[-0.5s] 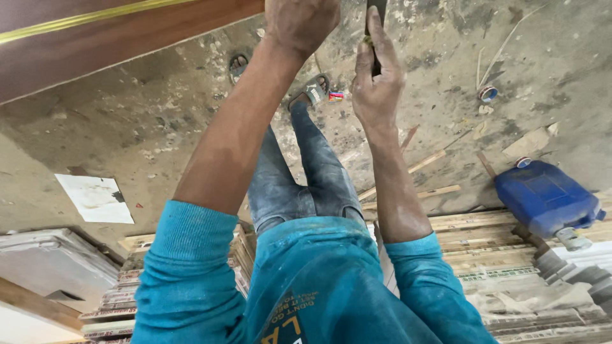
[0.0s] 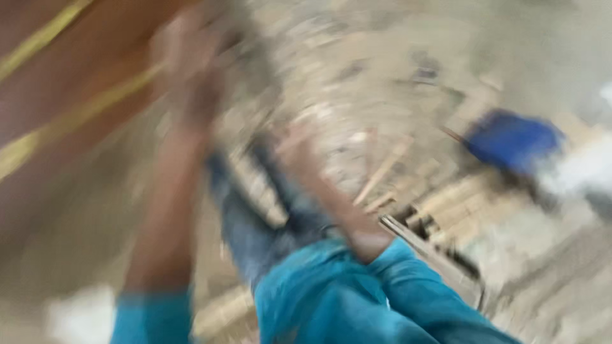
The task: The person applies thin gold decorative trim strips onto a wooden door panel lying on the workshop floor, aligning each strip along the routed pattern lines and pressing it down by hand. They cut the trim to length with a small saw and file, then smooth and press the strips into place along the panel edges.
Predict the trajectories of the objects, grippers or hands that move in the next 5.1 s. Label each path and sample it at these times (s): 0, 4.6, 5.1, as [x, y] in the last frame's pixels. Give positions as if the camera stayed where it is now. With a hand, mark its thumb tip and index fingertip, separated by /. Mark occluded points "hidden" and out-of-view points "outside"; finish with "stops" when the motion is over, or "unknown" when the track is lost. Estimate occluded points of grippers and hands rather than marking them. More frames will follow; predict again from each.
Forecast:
metal file with black and yellow handle: hidden [276, 80] [280, 95]
right hand: [273, 141]/[267, 116] [286, 115]/[287, 91] [291, 140]/[290, 122]

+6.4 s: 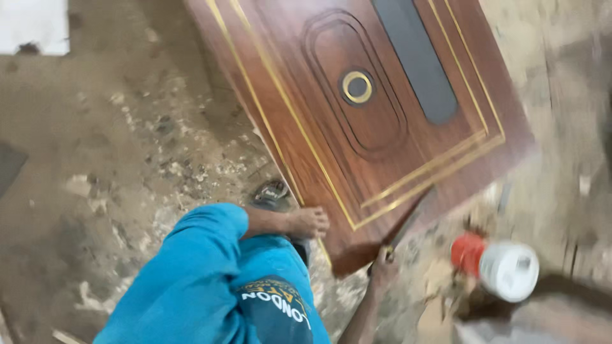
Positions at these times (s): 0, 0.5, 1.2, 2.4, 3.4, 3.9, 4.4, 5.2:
long gold trim strip: [253, 100] [240, 71] [203, 35] [262, 55] [288, 117] stops
left hand: [317, 237]/[318, 233] [307, 217]/[316, 211] [286, 182]/[290, 176] [321, 136]/[323, 133] [295, 101]/[274, 59] [293, 102]/[270, 58] [345, 189]/[352, 159] [345, 204]/[373, 201]
right hand: [383, 244]/[390, 243] [329, 255]/[337, 242] [330, 235]/[335, 229] [363, 207]/[365, 204] [375, 200]/[378, 203] [368, 195]/[382, 207] [368, 195]/[382, 205] [370, 193]/[385, 201]

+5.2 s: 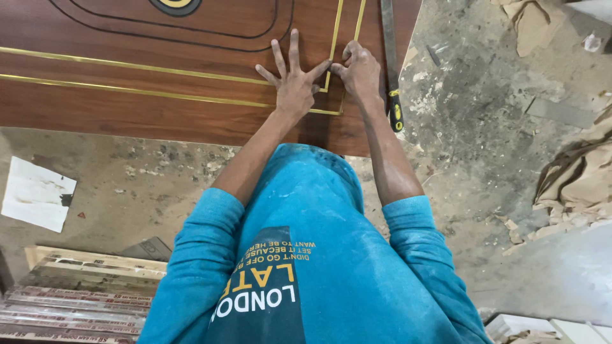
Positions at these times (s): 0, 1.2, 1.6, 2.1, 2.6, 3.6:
metal file with black and yellow handle: [390, 54] [323, 205] [278, 187] [285, 189] [314, 166] [377, 161]
short gold trim strip: [338, 21] outside [354, 44] [346, 48] [346, 52] outside
left hand: [316, 86]/[335, 54] [322, 106]/[329, 101] [305, 146]/[314, 155] [306, 151]/[312, 158] [305, 153]/[311, 156] [323, 109]/[328, 112]
right hand: [319, 58]/[340, 48] [298, 203]/[302, 204] [253, 197]/[267, 190] [265, 196]/[272, 188] [306, 163]/[309, 156] [339, 130]/[351, 127]

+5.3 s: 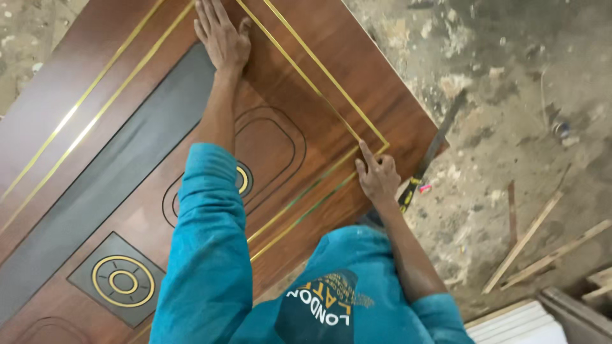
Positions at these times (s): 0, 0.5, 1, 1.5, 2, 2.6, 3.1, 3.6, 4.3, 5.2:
metal file with black and yellow handle: [432, 151] [432, 151] [432, 151] [432, 151] [432, 151] [432, 151] [432, 151] [438, 144] [366, 176] outside
short gold trim strip: [296, 69] [293, 66] [305, 87] [305, 87] [305, 87] [305, 87] [305, 87] [305, 87] [305, 87] hidden
right hand: [354, 158]/[361, 133] [355, 158]/[360, 137] [395, 177]/[439, 165] [370, 163]/[383, 142] [369, 167]/[382, 144] [369, 166]/[379, 145] [369, 165]/[379, 144] [389, 164]/[417, 149] [346, 189]/[356, 176] outside/[66, 341]

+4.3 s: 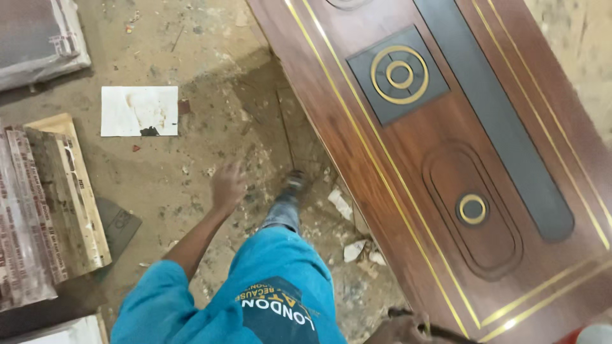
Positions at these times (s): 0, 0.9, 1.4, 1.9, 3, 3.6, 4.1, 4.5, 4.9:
metal file with black and yellow handle: [442, 333] outside outside outside outside hidden hidden hidden hidden
left hand: [249, 181]/[245, 170] outside outside outside outside outside outside outside outside
right hand: [429, 311]/[436, 320] outside outside outside outside outside outside outside outside

